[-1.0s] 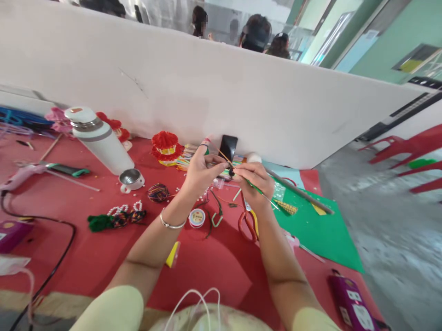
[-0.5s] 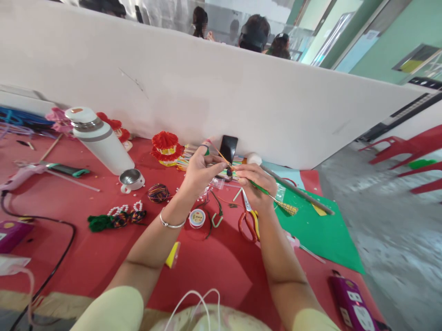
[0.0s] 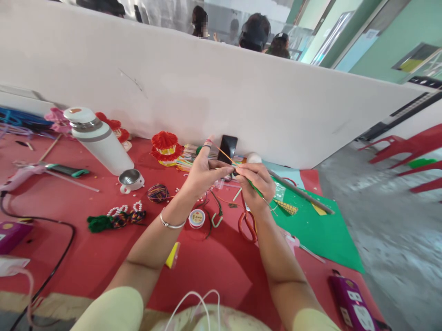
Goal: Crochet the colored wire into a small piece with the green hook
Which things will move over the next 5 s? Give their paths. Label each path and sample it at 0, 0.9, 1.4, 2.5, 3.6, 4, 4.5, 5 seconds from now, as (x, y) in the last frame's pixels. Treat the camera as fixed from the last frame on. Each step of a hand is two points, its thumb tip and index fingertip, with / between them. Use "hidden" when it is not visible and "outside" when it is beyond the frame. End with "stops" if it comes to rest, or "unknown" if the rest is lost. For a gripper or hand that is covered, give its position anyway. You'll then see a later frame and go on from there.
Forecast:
green crochet hook: (255, 188) (259, 179) (263, 181) (256, 185) (262, 178) (265, 178) (261, 180) (263, 182)
left hand: (236, 168)/(212, 137) (233, 161)/(204, 129) (227, 156)/(197, 128) (234, 167)/(204, 132) (232, 174)/(222, 142) (229, 177)/(220, 141) (228, 176)/(219, 140) (226, 174)/(216, 139)
right hand: (237, 177)/(236, 171) (242, 173)/(237, 169) (249, 171)/(240, 170) (239, 174)/(237, 169) (253, 174)/(245, 171) (252, 177)/(245, 175) (241, 180)/(237, 178) (240, 178)/(236, 177)

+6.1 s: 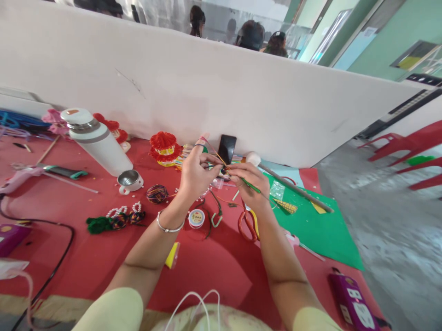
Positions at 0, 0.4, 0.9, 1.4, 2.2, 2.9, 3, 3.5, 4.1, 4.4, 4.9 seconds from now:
green crochet hook: (252, 187) (250, 186) (243, 198) (250, 192) (255, 182) (254, 185) (246, 192) (259, 181) (269, 184) (271, 183) (252, 187)
small multicolored crochet piece: (224, 170) (227, 170) (229, 170) (226, 174) (233, 180) (232, 172) (229, 169) (237, 172) (232, 178) (231, 180) (231, 173)
left hand: (223, 167)/(209, 132) (226, 167)/(211, 134) (230, 166)/(216, 139) (224, 171)/(214, 142) (232, 178)/(227, 144) (233, 170)/(218, 139) (234, 169)/(214, 137) (234, 170)/(223, 143) (231, 176)/(230, 149) (231, 179)/(233, 152) (231, 173)/(223, 137)
right hand: (231, 178)/(226, 174) (231, 177)/(227, 170) (227, 179)/(224, 175) (233, 183)/(222, 180) (238, 180)/(231, 177) (233, 177)/(230, 171) (232, 176)/(230, 168) (243, 176)/(239, 169) (247, 183)/(242, 181) (254, 180)/(246, 183) (233, 178)/(232, 169)

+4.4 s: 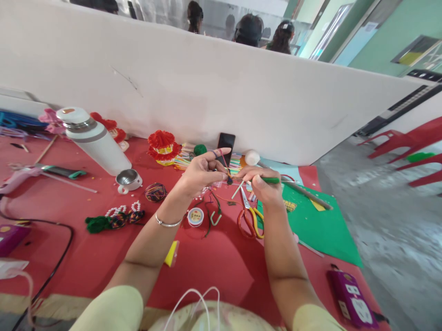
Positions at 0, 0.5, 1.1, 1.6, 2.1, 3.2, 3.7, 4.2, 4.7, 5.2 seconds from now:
green crochet hook: (269, 180) (250, 185) (261, 181) (264, 183) (266, 184) (262, 176) (261, 176) (259, 177) (266, 179) (268, 179)
small multicolored crochet piece: (229, 178) (229, 171) (230, 170) (226, 173) (222, 178) (238, 167) (238, 171) (236, 172) (232, 174) (229, 177)
left hand: (229, 177)/(232, 150) (229, 172)/(220, 135) (227, 171)/(227, 143) (221, 174)/(227, 147) (220, 178)/(234, 158) (237, 173)/(234, 149) (236, 170)/(228, 143) (235, 170)/(223, 139) (231, 173)/(226, 142) (228, 175)/(231, 150)
right hand: (252, 178)/(244, 181) (231, 176)/(230, 167) (241, 180)/(239, 170) (242, 183)/(239, 177) (246, 188)/(239, 186) (252, 171)/(243, 167) (249, 172)/(240, 169) (242, 172)/(236, 169) (251, 176)/(241, 174) (251, 179)/(242, 180)

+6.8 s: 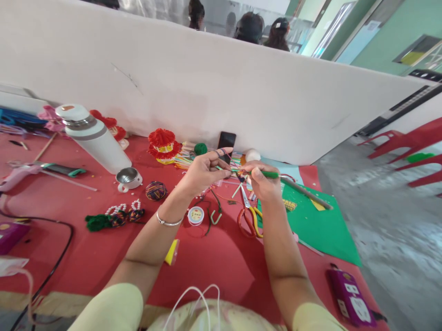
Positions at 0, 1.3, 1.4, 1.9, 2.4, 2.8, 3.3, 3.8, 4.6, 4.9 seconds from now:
green crochet hook: (268, 174) (266, 177) (266, 177) (264, 179) (257, 182) (245, 194) (255, 188) (255, 180) (259, 187) (257, 183)
small multicolored crochet piece: (240, 176) (233, 174) (232, 173) (232, 173) (230, 173) (230, 167) (225, 176) (235, 180) (239, 177) (233, 170)
left hand: (232, 174)/(234, 151) (227, 172)/(233, 160) (227, 172)/(232, 154) (224, 170)/(229, 166) (223, 169)/(229, 157) (231, 164)/(225, 141) (225, 173)/(228, 156) (234, 179)/(238, 163) (242, 173)/(236, 151) (242, 172)/(226, 137)
right hand: (252, 169)/(247, 169) (245, 172)/(241, 172) (245, 171)/(241, 171) (240, 172)/(236, 173) (236, 174)/(231, 174) (229, 176)/(226, 169) (232, 187)/(227, 180) (239, 178)/(233, 174) (239, 180)/(238, 172) (236, 178)/(234, 170)

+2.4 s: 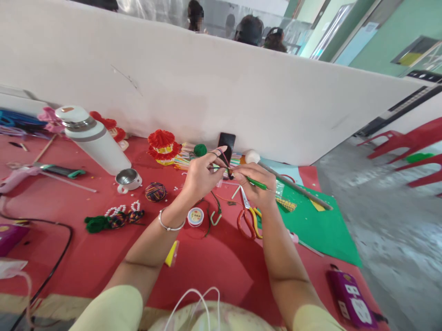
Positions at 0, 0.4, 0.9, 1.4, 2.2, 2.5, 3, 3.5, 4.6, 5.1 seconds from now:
green crochet hook: (256, 183) (244, 195) (254, 189) (255, 181) (258, 188) (256, 184) (259, 182) (264, 184) (249, 196) (264, 183)
small multicolored crochet piece: (230, 174) (229, 168) (225, 177) (234, 181) (238, 178) (233, 171) (236, 173) (230, 174) (232, 173) (228, 175)
left hand: (223, 170)/(228, 158) (230, 165)/(225, 142) (224, 173)/(227, 157) (234, 180)/(237, 164) (242, 174)/(236, 152) (241, 173)/(225, 138) (237, 172)/(231, 145) (230, 172)/(230, 146) (240, 175)/(228, 143) (231, 172)/(231, 146)
right hand: (235, 175)/(230, 175) (229, 177)/(226, 170) (232, 187)/(227, 181) (239, 179)/(233, 175) (239, 181)/(238, 173) (235, 179)/(233, 171) (241, 178)/(239, 169) (244, 182)/(239, 174) (232, 180)/(234, 171) (244, 182)/(240, 173)

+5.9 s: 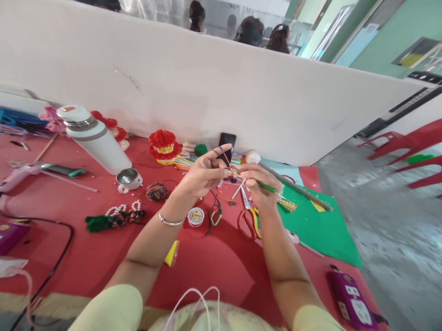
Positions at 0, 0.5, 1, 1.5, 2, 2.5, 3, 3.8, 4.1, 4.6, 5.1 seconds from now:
green crochet hook: (265, 187) (263, 187) (259, 195) (268, 191) (262, 184) (253, 192) (268, 183) (260, 182) (254, 190) (262, 188) (272, 178)
small multicolored crochet piece: (233, 175) (235, 173) (229, 173) (227, 182) (233, 181) (235, 171) (232, 178) (237, 174) (236, 172) (241, 178) (239, 179)
left hand: (234, 173)/(234, 148) (235, 167)/(226, 141) (230, 168)/(228, 142) (229, 176)/(234, 155) (237, 178)/(238, 157) (242, 176)/(234, 148) (234, 180)/(236, 153) (241, 178)/(237, 152) (240, 175)/(230, 144) (242, 180)/(240, 155) (235, 176)/(238, 161)
right hand: (245, 182)/(242, 175) (243, 182)/(239, 176) (233, 188)/(233, 178) (245, 193)/(240, 184) (245, 185)/(238, 179) (238, 176)/(237, 170) (247, 183)/(242, 177) (242, 174)/(240, 168) (238, 175)/(238, 168) (242, 182)/(241, 174) (257, 176)/(251, 174)

